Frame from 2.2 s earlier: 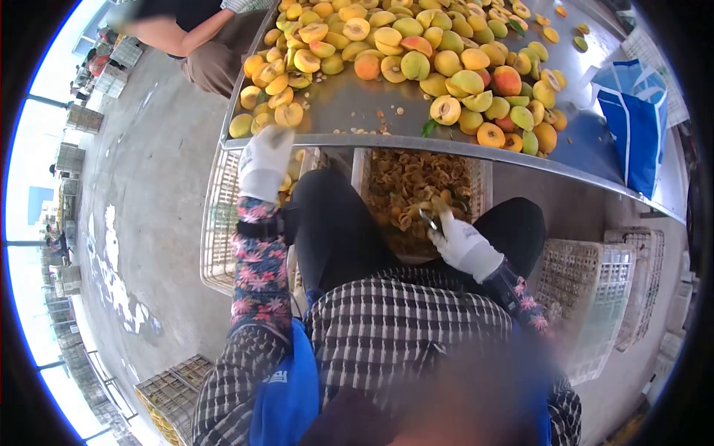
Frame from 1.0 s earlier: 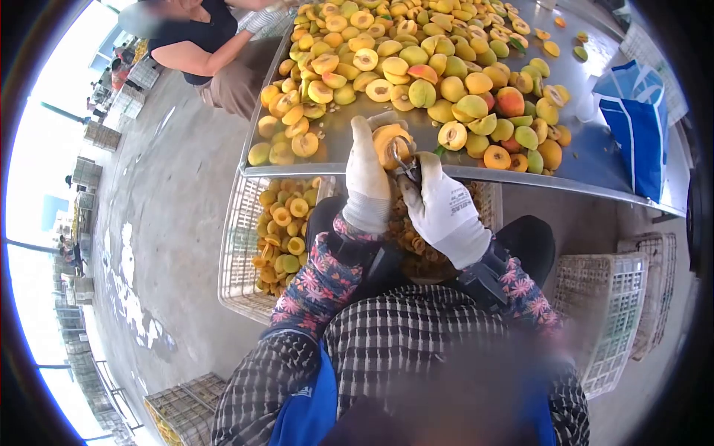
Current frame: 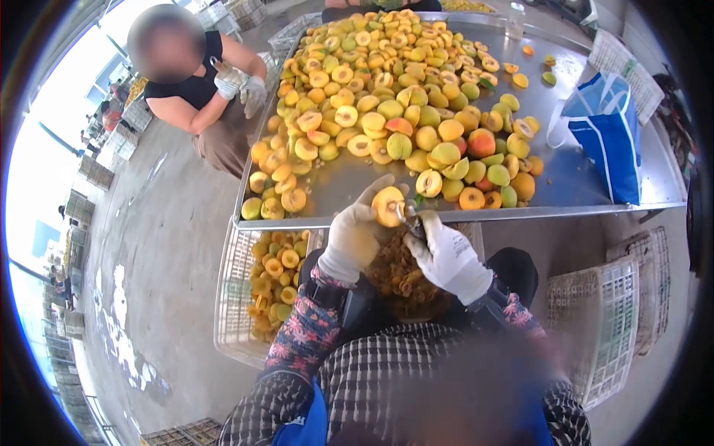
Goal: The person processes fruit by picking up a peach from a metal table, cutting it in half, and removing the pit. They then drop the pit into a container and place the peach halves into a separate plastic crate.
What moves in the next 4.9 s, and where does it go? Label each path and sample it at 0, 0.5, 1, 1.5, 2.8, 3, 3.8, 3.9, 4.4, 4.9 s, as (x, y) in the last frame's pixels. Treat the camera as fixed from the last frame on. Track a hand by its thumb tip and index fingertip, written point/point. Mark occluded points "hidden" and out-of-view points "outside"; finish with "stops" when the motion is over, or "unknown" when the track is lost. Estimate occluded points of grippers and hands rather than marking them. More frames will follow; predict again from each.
metal pitting knife: (409, 221) (404, 235) (406, 244) (413, 247) (434, 273) (434, 285) (400, 240) (394, 232) (360, 188) (366, 214)
yellow peach half: (388, 206) (391, 219) (393, 221) (409, 231) (355, 237) (272, 235) hidden hidden hidden hidden
yellow peach half: hidden hidden hidden hidden hidden hidden (311, 155) (304, 162) (343, 180) (349, 198)
left hand: (369, 209)/(393, 179) (368, 186)/(388, 195) (368, 194)/(398, 200) (405, 212)/(416, 231) (343, 206)/(360, 216) (281, 232)/(273, 226) (310, 153)/(307, 148) (302, 157)/(307, 149) (310, 168)/(339, 158) (327, 171)/(356, 177)
right hand: (412, 240)/(418, 217) (403, 251)/(411, 220) (400, 259)/(403, 234) (412, 257)/(407, 269) (437, 292)/(439, 282) (435, 298)/(433, 280) (428, 293)/(434, 281) (421, 284)/(425, 273) (363, 208)/(367, 183) (367, 225)/(374, 214)

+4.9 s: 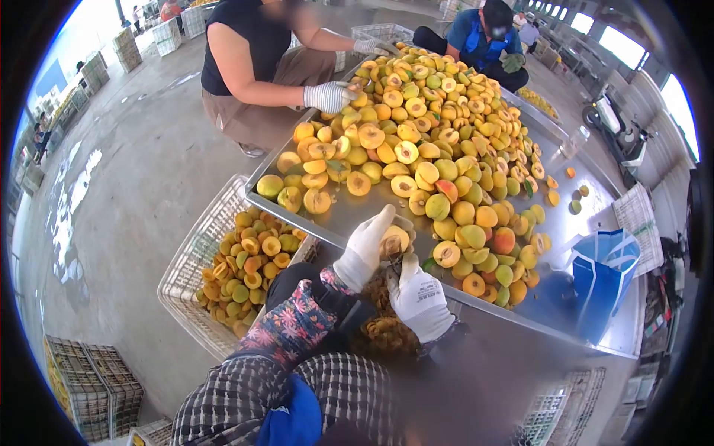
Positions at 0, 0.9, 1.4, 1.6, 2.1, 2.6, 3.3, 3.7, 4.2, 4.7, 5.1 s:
metal pitting knife: (397, 263) (401, 279) (422, 325) (412, 340) hidden hidden (446, 280) (430, 285) (425, 288) (420, 291) (429, 322)
yellow peach half: (393, 242) (404, 253) (416, 271) (386, 261) hidden hidden hidden hidden hidden hidden hidden
yellow peach half: (358, 183) (358, 183) (358, 183) (358, 183) (367, 184) (375, 185) (421, 249) (423, 268) (417, 275) (419, 273) (432, 287)
left hand: (387, 207)/(407, 226) (405, 214)/(418, 236) (426, 253)/(427, 263) (393, 262)/(386, 255) (364, 178)/(354, 170) (392, 187)/(373, 172) (415, 222)/(431, 226) (421, 234)/(440, 244) (428, 244)/(428, 268) (422, 239)/(431, 254) (440, 252)/(447, 270)
right hand: (393, 273)/(404, 267) (410, 275)/(393, 288) (431, 325)/(415, 334) (408, 351)/(414, 338) (401, 345)/(412, 326) (405, 340)/(411, 330) (439, 299)/(452, 282) (423, 299)/(440, 285) (406, 312)/(427, 283) (417, 300)/(406, 308) (440, 313)/(423, 321)

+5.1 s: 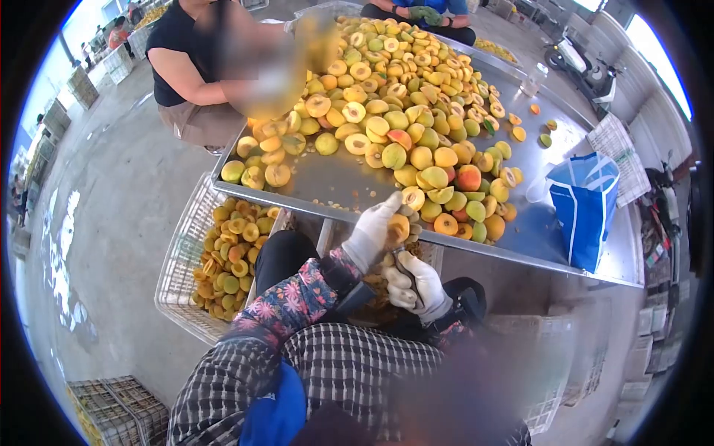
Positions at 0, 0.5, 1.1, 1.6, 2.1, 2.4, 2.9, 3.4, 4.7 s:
metal pitting knife: (398, 262) (395, 279) (392, 291) (413, 212) (401, 227) (393, 231) (389, 237) (381, 242) (408, 256)
yellow peach half: hidden hidden (273, 132) (395, 206) (381, 214) (379, 218) (381, 220) (379, 223) (405, 238)
left hand: (395, 193)/(408, 210) (268, 201)/(258, 197) (281, 145)/(264, 129) (385, 223)/(394, 183) (371, 202)/(388, 190) (367, 182)/(387, 195) (374, 182)/(391, 198) (365, 188)/(385, 209) (409, 214)/(410, 232)
right hand: (408, 252)/(391, 263) (400, 311)/(400, 293) (392, 301)/(393, 285) (398, 230)/(413, 203) (397, 245)/(407, 235) (390, 245)/(403, 225) (386, 251)/(397, 217) (380, 255)/(393, 218) (404, 268)/(398, 274)

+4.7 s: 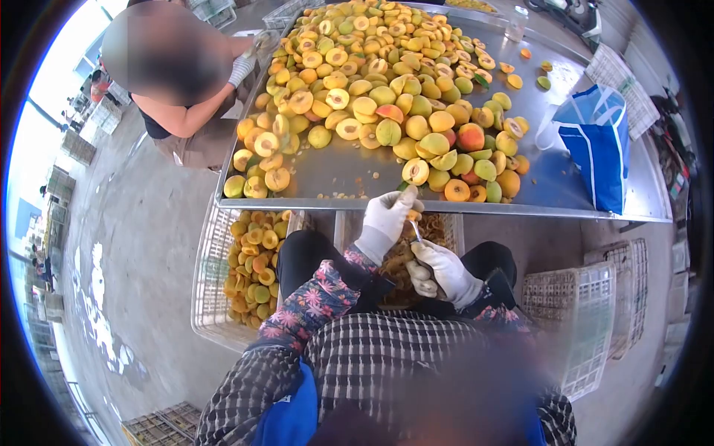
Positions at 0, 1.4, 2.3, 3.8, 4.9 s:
metal pitting knife: (417, 233) (396, 244) (426, 205) (390, 232) (421, 269)
yellow peach half: hidden (281, 156) (370, 199) (378, 213) (364, 220)
left hand: (410, 188)/(417, 207) (278, 144)/(280, 133) (350, 173)/(370, 163) (359, 182)/(386, 201) (377, 218)/(368, 221)
right hand: (416, 246)/(411, 253) (397, 261)/(400, 241) (406, 229)/(412, 222) (388, 243)/(391, 223) (417, 280)/(420, 276)

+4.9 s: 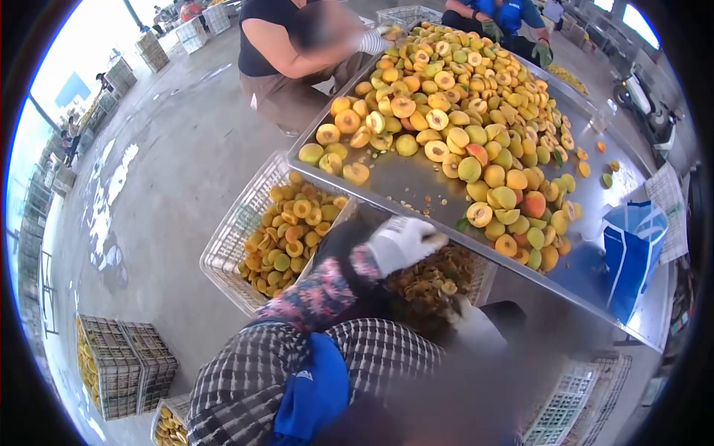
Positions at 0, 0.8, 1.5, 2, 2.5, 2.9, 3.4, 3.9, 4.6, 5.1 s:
metal pitting knife: (452, 301) (440, 304) (478, 244) (462, 260) (463, 262) (469, 264) (485, 270) (502, 263) (481, 258) (473, 268)
yellow peach half: hidden hidden (467, 226) (467, 238) (468, 243) (469, 247) (467, 245) (481, 261) (396, 234) hidden
left hand: (444, 240)/(432, 239) (365, 156)/(356, 139) (456, 197)/(469, 198) (460, 198)/(477, 222) (473, 206)/(480, 232) (472, 212)/(477, 228) (470, 207)/(483, 228) (471, 267)/(486, 245) (400, 238)/(408, 218) (443, 166)/(435, 151)
right hand: (446, 309)/(447, 307) (440, 316)/(441, 296) (471, 259)/(484, 252) (455, 273)/(465, 258) (457, 272)/(447, 275) (470, 273)/(455, 279) (485, 281)/(472, 284) (481, 270)/(493, 260) (468, 267)/(469, 255) (462, 279)/(462, 273)

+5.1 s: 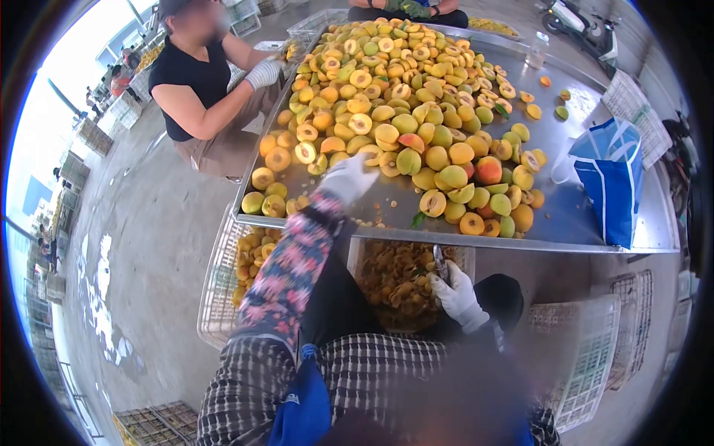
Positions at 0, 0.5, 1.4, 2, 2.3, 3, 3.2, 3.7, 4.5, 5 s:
metal pitting knife: (440, 262) (440, 269) (385, 241) (385, 231) (386, 252) (391, 257) (399, 257) (431, 303) (420, 289) (432, 203)
yellow peach half: (369, 155) (364, 166) (371, 224) (369, 217) (377, 228) (389, 244) (395, 238) hidden hidden hidden
green whole peach: (408, 162) (408, 162) (408, 162) (408, 162) (408, 162) (408, 162) (408, 162) (408, 162) (388, 180) (412, 217)
left hand: (376, 172)/(364, 159) (363, 159)/(367, 154) (336, 188)/(373, 203) (342, 204)/(363, 190) (352, 200)/(384, 215) (382, 199)/(400, 235) (373, 200)/(400, 216) (288, 217)/(276, 200) (392, 202)/(383, 163) (417, 243)/(408, 196)
right hand: (430, 277)/(431, 270) (432, 284)/(433, 279) (389, 255)/(399, 241) (386, 251)/(392, 240) (384, 264)/(385, 240) (393, 264)/(383, 278) (405, 265)/(393, 284) (434, 315)/(433, 295) (420, 301)/(423, 278) (412, 227)/(414, 204)

